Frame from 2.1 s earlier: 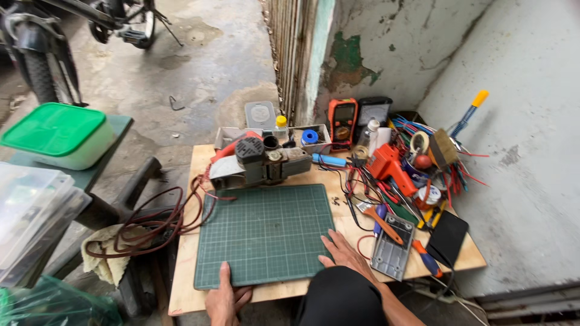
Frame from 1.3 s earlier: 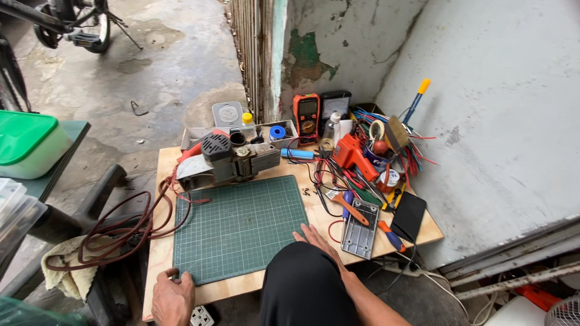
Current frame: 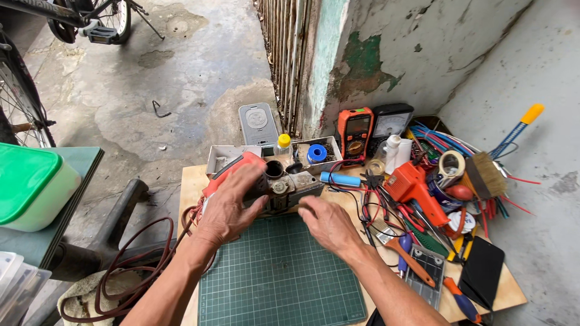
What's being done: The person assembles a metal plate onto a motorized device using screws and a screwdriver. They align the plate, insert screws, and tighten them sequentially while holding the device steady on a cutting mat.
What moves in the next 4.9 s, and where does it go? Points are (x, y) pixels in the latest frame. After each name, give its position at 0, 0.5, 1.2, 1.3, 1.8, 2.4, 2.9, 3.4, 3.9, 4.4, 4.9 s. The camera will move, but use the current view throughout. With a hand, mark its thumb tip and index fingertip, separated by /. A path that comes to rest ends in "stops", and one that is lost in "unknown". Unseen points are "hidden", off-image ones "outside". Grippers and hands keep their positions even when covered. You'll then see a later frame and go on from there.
grey electric planer with red handle: (267, 187) (261, 190) (258, 190) (258, 190) (261, 203) (271, 249) (272, 250) (266, 249) (260, 249) (285, 258) (287, 254)
left hand: (266, 200)/(267, 166) (249, 211)/(235, 179) (207, 221)/(209, 195) (206, 221)/(209, 195) (186, 218)/(196, 226) (212, 276)/(216, 294) (193, 317)/(205, 275) (203, 293)/(198, 273) (210, 301)/(205, 264) (230, 318)/(191, 288) (225, 323)/(193, 285)
right hand: (301, 215)/(294, 206) (314, 182)/(316, 190) (304, 171)/(302, 173) (304, 173)/(305, 173) (320, 171)/(325, 189) (317, 202)/(333, 233) (316, 202)/(328, 231) (313, 199)/(332, 236) (308, 199)/(327, 239) (331, 224)/(334, 233) (333, 222)/(333, 236)

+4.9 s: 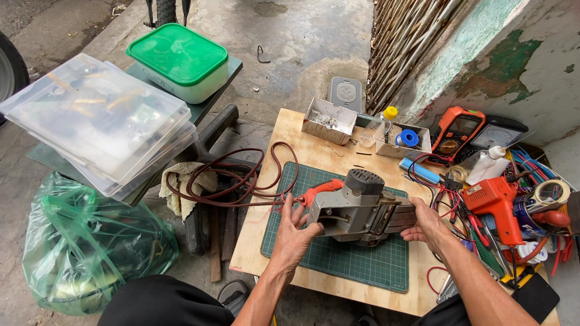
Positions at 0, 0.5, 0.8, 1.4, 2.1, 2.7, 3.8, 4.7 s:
left hand: (320, 226)/(288, 194) (320, 225)/(308, 199) (320, 246)/(318, 239) (342, 232)/(339, 226) (333, 234)/(329, 234) (337, 239)/(328, 232) (319, 242)/(295, 225) (308, 223)/(315, 229)
right hand: (412, 198)/(403, 213) (418, 199)/(419, 205) (418, 201)/(408, 214) (417, 202)/(408, 215) (419, 201)/(408, 216) (470, 243)/(472, 230) (350, 255)/(340, 234) (484, 255)/(487, 267)

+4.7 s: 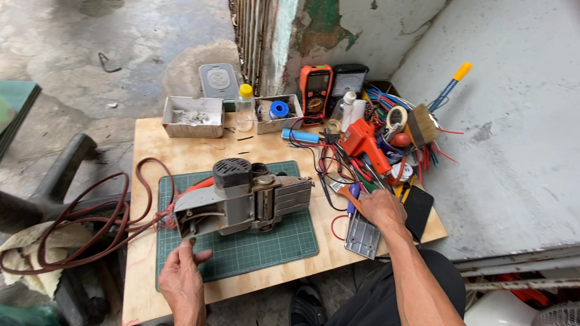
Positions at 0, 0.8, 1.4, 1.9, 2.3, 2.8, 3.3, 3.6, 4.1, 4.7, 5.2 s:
rectangular metal base plate: (363, 234) (393, 213) (289, 230) (223, 250) (216, 250) (215, 253) (215, 253) (215, 253) (213, 274) (194, 237) (202, 220)
small paintbrush with orange handle: (351, 196) (356, 195) (339, 206) stops
left hand: (185, 241)/(198, 243) (243, 244)/(232, 239) (272, 254)/(273, 233) (216, 265)/(222, 247) (204, 261)/(214, 241) (197, 259)/(207, 244) (201, 261)/(211, 244) (203, 262)/(212, 244) (202, 268)/(204, 250) (185, 242)/(174, 227) (186, 233)/(172, 219)
right hand: (362, 193)/(371, 201) (382, 219)/(378, 219) (290, 231)/(286, 222) (272, 209)/(263, 208) (264, 210)/(265, 224) (261, 221)/(247, 217) (260, 221)/(251, 222) (261, 218)/(255, 225) (262, 227)/(257, 226) (248, 223)/(247, 232) (250, 215)/(263, 225)

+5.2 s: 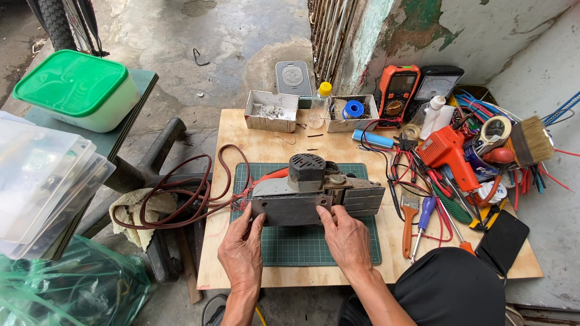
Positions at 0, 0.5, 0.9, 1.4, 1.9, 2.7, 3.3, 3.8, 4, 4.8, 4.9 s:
grey electric planer with red handle: (310, 186) (310, 186) (310, 186) (310, 186) (318, 187) (317, 189) (319, 194) (311, 193) (318, 189) stops
rectangular metal base plate: (291, 210) (289, 209) (290, 208) (292, 208) (296, 208) (295, 208) (292, 199) (286, 190) stops
left hand: (262, 219)/(251, 204) (261, 218)/(251, 204) (259, 217)/(250, 206) (262, 217)/(246, 200) (272, 219)/(285, 192) (271, 224)/(287, 191) (269, 223)/(284, 177) (265, 218)/(280, 167) (270, 217)/(276, 162) (281, 209)/(267, 156) (280, 209)/(264, 158)
right hand: (320, 212)/(331, 224) (315, 205)/(334, 216) (304, 218)/(300, 226) (309, 208)/(298, 223) (308, 208)/(295, 225) (388, 210)/(383, 209) (375, 178)/(362, 189) (351, 186)/(353, 211) (384, 192)/(381, 195) stops

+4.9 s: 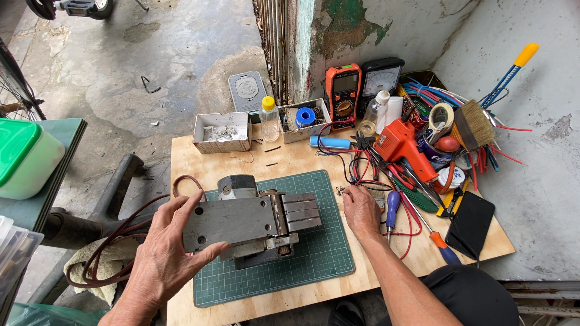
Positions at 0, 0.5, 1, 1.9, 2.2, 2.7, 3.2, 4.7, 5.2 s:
grey electric planer with red handle: (256, 222) (253, 222) (252, 220) (250, 223) (244, 228) (250, 222) (249, 221) (245, 218) (243, 218)
rectangular metal base plate: (230, 223) (227, 223) (226, 220) (224, 227) (224, 231) (224, 228) (223, 228) (220, 226) (219, 225)
small dark screw: hidden (353, 185) (348, 188) (344, 189) (267, 213) (240, 229) (232, 229) (198, 246) (197, 246)
left hand: (224, 248)/(200, 195) (221, 249)/(191, 195) (221, 246)/(190, 191) (220, 258)/(183, 203) (221, 264)/(184, 206) (212, 262)/(184, 208) (211, 262)/(183, 206) (204, 266)/(184, 208) (201, 263)/(182, 208)
right hand: (345, 195)/(344, 196) (356, 189)/(351, 185) (354, 191)/(347, 188) (346, 192)/(346, 194) (266, 222)/(265, 217) (240, 234)/(238, 230) (232, 233)/(231, 232) (198, 247)/(198, 250) (196, 248)/(198, 248)

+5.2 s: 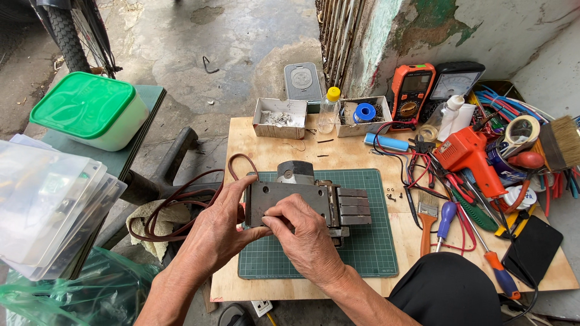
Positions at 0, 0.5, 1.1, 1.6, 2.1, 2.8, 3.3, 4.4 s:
right hand: (267, 218)/(269, 219) (265, 218)/(271, 222) (266, 218)/(268, 217) (270, 221)/(269, 218) (272, 218)/(272, 219) (280, 213)/(282, 216) (285, 211)/(282, 207) (340, 208)/(342, 208)

